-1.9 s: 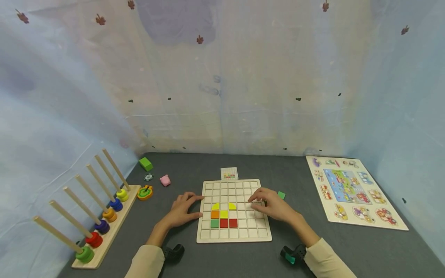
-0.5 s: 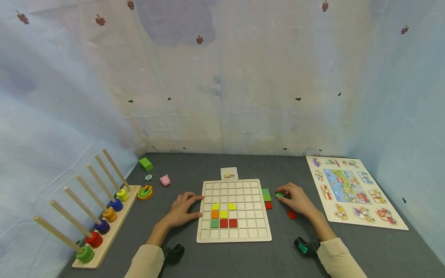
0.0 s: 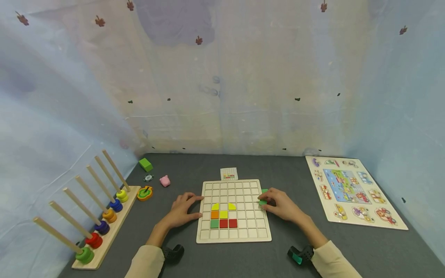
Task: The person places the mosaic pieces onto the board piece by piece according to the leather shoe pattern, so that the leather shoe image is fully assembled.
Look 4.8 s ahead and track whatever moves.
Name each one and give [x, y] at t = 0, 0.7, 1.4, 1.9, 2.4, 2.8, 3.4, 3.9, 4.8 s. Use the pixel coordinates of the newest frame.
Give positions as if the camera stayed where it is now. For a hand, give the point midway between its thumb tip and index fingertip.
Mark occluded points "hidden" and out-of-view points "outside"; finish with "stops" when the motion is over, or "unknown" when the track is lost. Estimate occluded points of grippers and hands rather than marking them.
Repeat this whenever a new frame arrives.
green square tile: [263, 202] [242, 222] stops
green square tile: [265, 192] [265, 192] [265, 192] [265, 192] [267, 192] [268, 193] [253, 214] [252, 222] [252, 224]
right hand: [258, 204] [236, 225] [243, 218] [262, 195] [263, 193] [263, 194] [249, 211] [248, 220] [251, 216]

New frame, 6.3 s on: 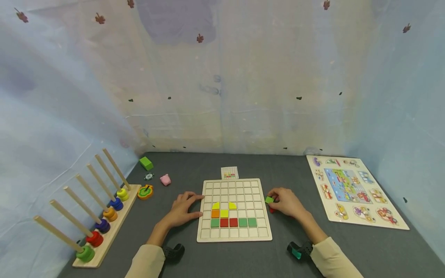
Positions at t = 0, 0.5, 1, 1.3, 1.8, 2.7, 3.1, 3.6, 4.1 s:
lime green square tile: [269, 200] [255, 204] [236, 215] stops
red square tile: [294, 214] [294, 214] [294, 214] [294, 214] [294, 214] [293, 214] [293, 214] [285, 208] [255, 211]
right hand: [266, 201] [251, 206] [232, 218] [232, 220] [232, 216] [281, 210] [287, 215] [280, 210] [251, 214]

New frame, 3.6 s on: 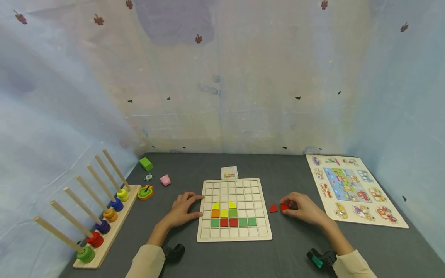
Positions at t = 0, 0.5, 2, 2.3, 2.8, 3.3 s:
red square tile: [284, 207] [255, 211] [242, 213] stops
right hand: [279, 209] [251, 213] [246, 207] [261, 202] [270, 208] [267, 205]

